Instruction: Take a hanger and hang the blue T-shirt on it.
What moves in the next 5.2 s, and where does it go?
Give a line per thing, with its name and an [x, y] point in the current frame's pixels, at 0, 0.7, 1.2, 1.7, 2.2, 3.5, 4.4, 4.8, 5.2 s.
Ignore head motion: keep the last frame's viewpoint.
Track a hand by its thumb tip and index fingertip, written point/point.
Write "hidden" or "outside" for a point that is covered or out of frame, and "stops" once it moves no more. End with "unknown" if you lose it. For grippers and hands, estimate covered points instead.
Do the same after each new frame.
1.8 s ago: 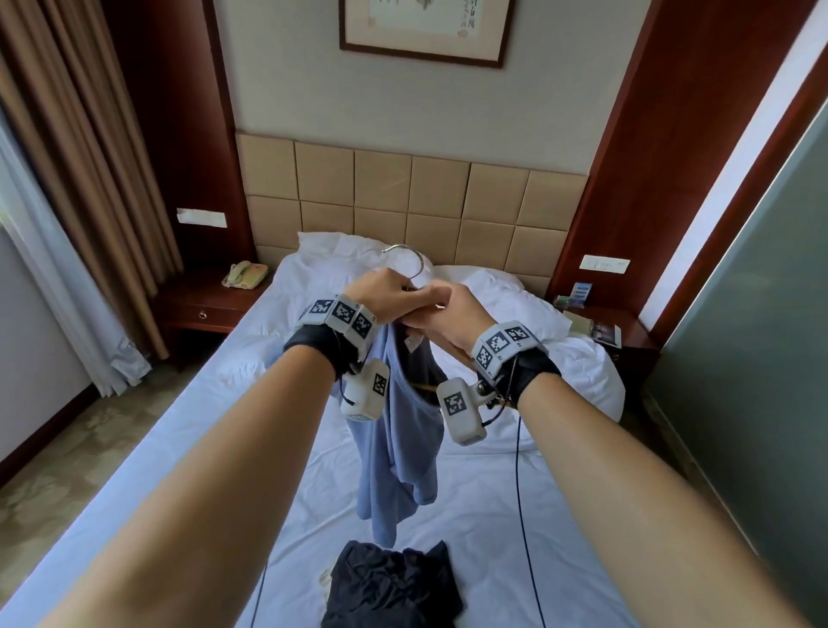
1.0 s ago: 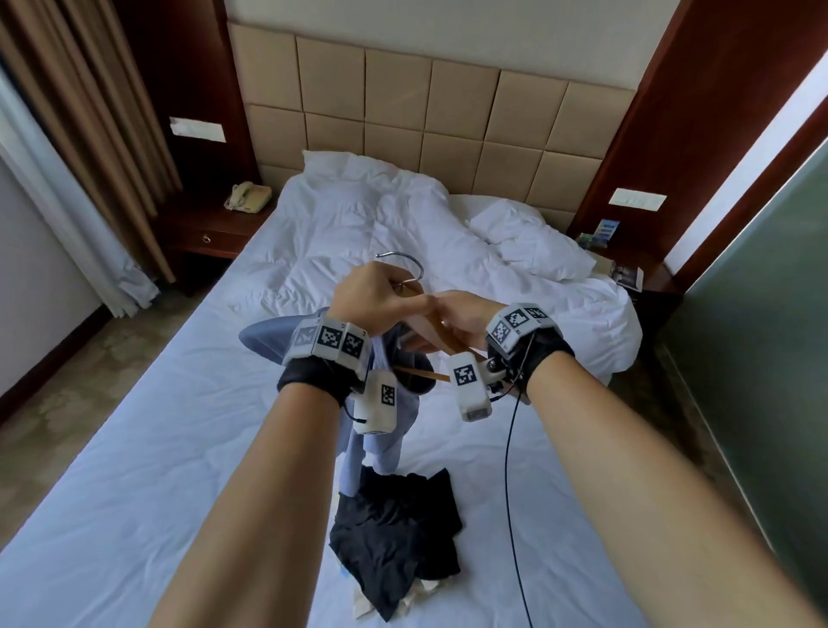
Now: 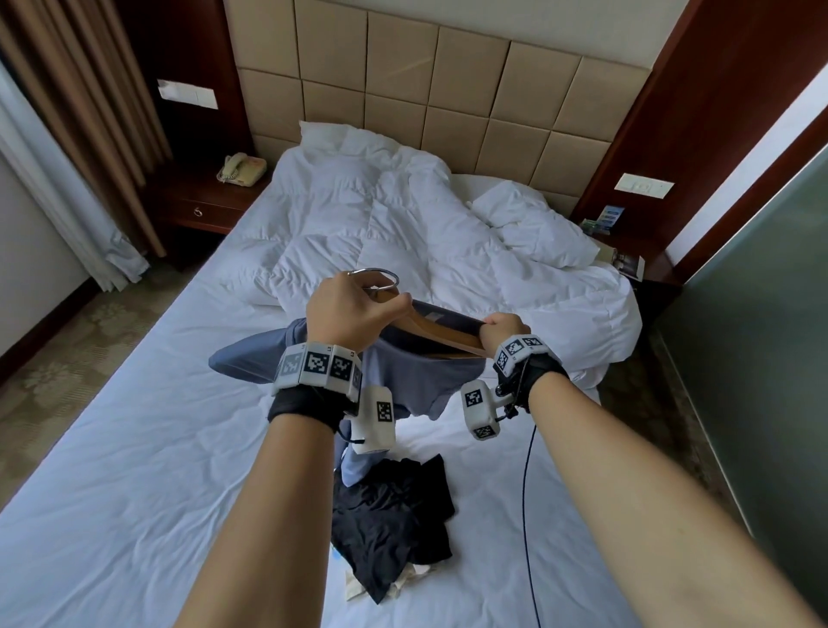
blue T-shirt: [395, 373] [412, 371] [414, 369] [433, 395] [479, 415] [459, 409] [460, 414] [468, 408] [458, 404]
wooden hanger: [401, 315] [415, 313] [405, 299] [426, 305] [480, 321] [518, 287] [482, 293] [457, 281] [447, 279]
left hand: [406, 294]/[398, 296] [413, 287]/[396, 293] [413, 274]/[382, 301] [446, 285]/[417, 305] [513, 303]/[470, 324] [333, 317]/[333, 327] [451, 284]/[448, 301] [456, 273]/[419, 301] [449, 271]/[413, 297]
right hand: [489, 335]/[479, 338] [526, 350]/[520, 354] [489, 303]/[493, 324] [487, 318]/[455, 317] [494, 351]/[494, 327] [537, 324]/[543, 326] [497, 331]/[503, 323] [551, 315]/[534, 324] [576, 337]/[561, 359]

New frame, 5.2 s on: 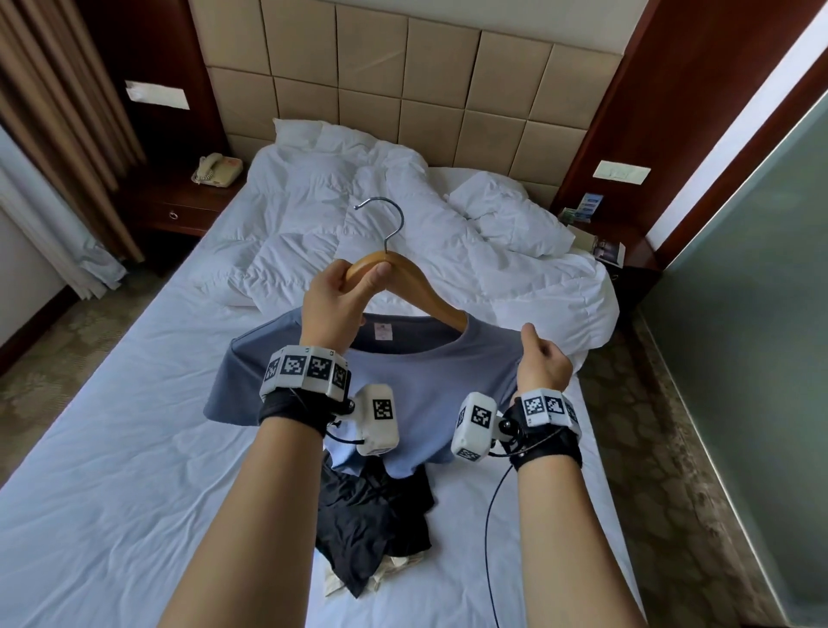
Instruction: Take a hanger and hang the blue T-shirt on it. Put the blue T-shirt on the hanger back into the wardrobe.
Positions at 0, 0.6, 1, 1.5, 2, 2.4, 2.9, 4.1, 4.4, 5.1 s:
blue T-shirt: [411, 395] [415, 398] [423, 401] [454, 430] [441, 464] [471, 604] outside hidden hidden hidden
wooden hanger: [391, 269] [407, 273] [418, 277] [470, 275] [503, 249] [647, 345] hidden hidden hidden hidden
left hand: [388, 260]/[360, 289] [400, 266]/[373, 293] [413, 276]/[391, 299] [471, 271]/[436, 296] [492, 246]/[457, 271] [657, 356]/[563, 354] outside unknown
right hand: [531, 323]/[517, 345] [416, 347]/[412, 332] [431, 357]/[427, 354] [470, 344]/[462, 341] [526, 342]/[555, 286] [631, 444]/[652, 440] unknown

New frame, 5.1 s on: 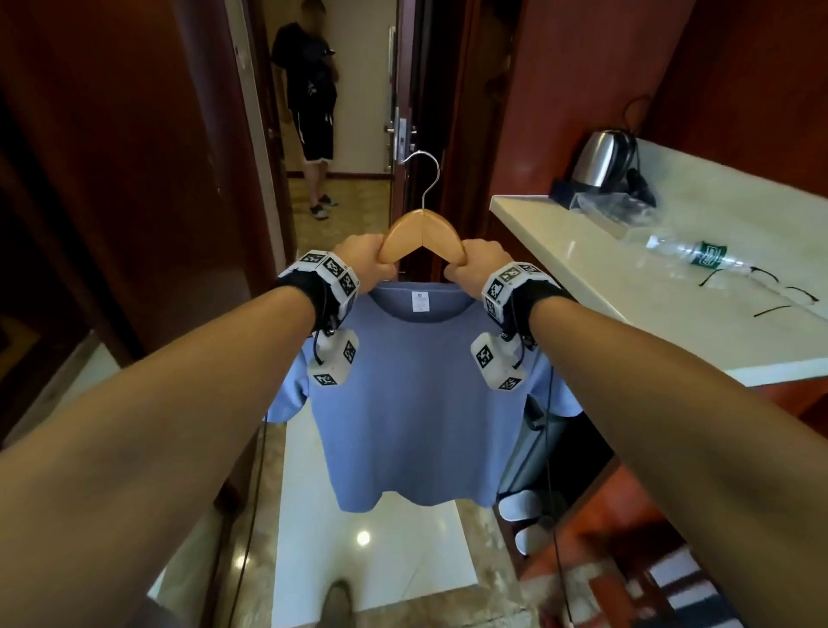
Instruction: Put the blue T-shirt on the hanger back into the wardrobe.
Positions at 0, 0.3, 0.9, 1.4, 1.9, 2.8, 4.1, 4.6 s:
blue T-shirt: [414, 399] [403, 338] [428, 248] [445, 200] [466, 181] [518, 169] [508, 173] [512, 161]
wooden hanger: [423, 229] [409, 187] [439, 134] [462, 106] [493, 88] [533, 91] [526, 93] [529, 79]
left hand: [390, 269]/[388, 265] [385, 216]/[381, 213] [420, 154]/[417, 151] [445, 119]/[443, 118] [478, 102]/[479, 102] [519, 96]/[523, 95] [507, 100]/[515, 99] [510, 92]/[509, 91]
right hand: [449, 268]/[459, 267] [427, 217]/[433, 216] [449, 160]/[455, 160] [467, 129]/[472, 130] [492, 107]/[493, 109] [537, 102]/[540, 104] [530, 104]/[531, 105] [529, 93]/[534, 94]

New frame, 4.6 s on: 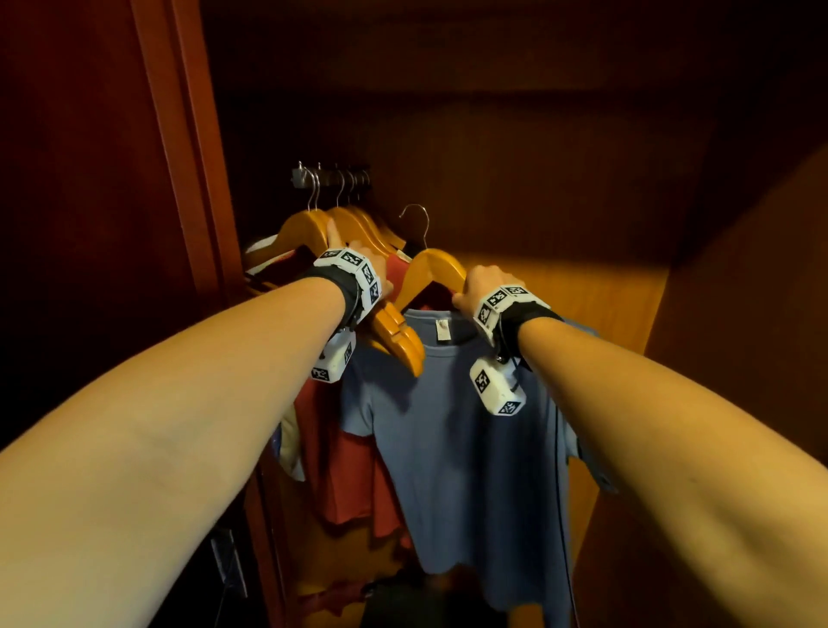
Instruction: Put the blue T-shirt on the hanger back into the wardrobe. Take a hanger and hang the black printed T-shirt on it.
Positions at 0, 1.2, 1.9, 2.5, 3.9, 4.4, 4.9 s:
blue T-shirt: [472, 447] [419, 396] [366, 386] [311, 413] stops
wooden hanger: [432, 267] [355, 212] [347, 221] [340, 219] stops
wooden hanger: [321, 225] [326, 236] [328, 229] [336, 226] [343, 194] [415, 161] [635, 235]
left hand: [375, 302]/[365, 298] [335, 227]/[299, 193] [336, 228]/[298, 209] [345, 230]/[298, 215] [343, 213]/[330, 225] [392, 188]/[377, 190] [625, 222]/[582, 240]
right hand: [456, 297]/[472, 297] [370, 240]/[382, 237] [341, 244]/[371, 242] [345, 233]/[353, 251] [356, 209]/[373, 228] [423, 184]/[449, 210] [649, 256]/[679, 313]

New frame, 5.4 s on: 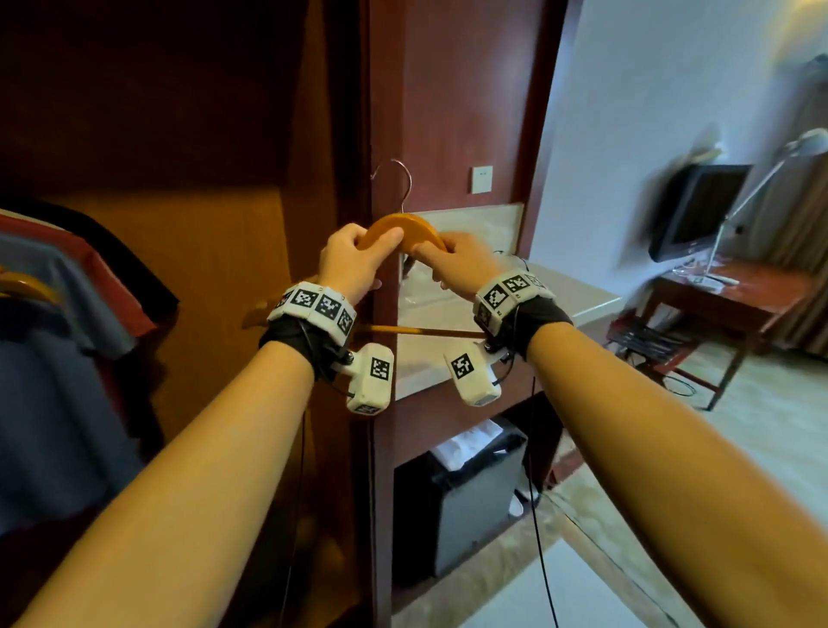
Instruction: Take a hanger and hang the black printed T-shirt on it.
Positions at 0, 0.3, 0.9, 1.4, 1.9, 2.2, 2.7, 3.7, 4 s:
wooden hanger: [404, 229] [566, 274] [779, 321] outside outside outside outside outside outside
left hand: [399, 227]/[380, 247] [563, 278]/[545, 286] [771, 322]/[755, 323] outside outside outside outside outside outside
right hand: [409, 244]/[426, 269] [572, 286]/[574, 304] [789, 326]/[800, 353] outside outside outside outside outside outside

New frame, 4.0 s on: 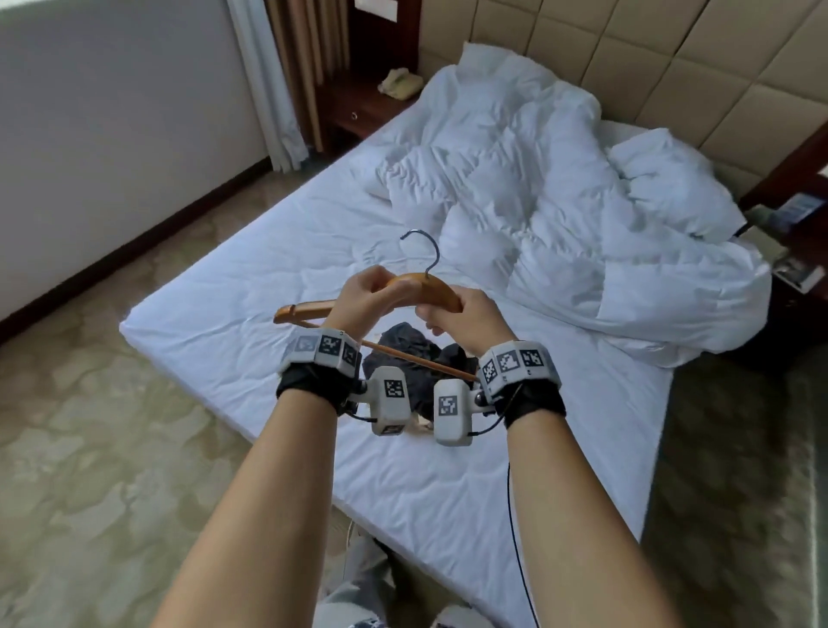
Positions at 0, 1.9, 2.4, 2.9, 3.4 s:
wooden hanger: [424, 287] [463, 350] [460, 353] [455, 354] [480, 351]
black printed T-shirt: [414, 363] [419, 371] [420, 360] [434, 353] [444, 361]
left hand: [420, 281]/[400, 291] [400, 362]/[390, 368] [397, 356]/[394, 358] [433, 350]/[434, 350] [431, 367]/[421, 359]
right hand: [417, 308]/[422, 310] [452, 361]/[457, 360] [447, 364]/[453, 362] [441, 367]/[448, 363] [467, 360]/[466, 365]

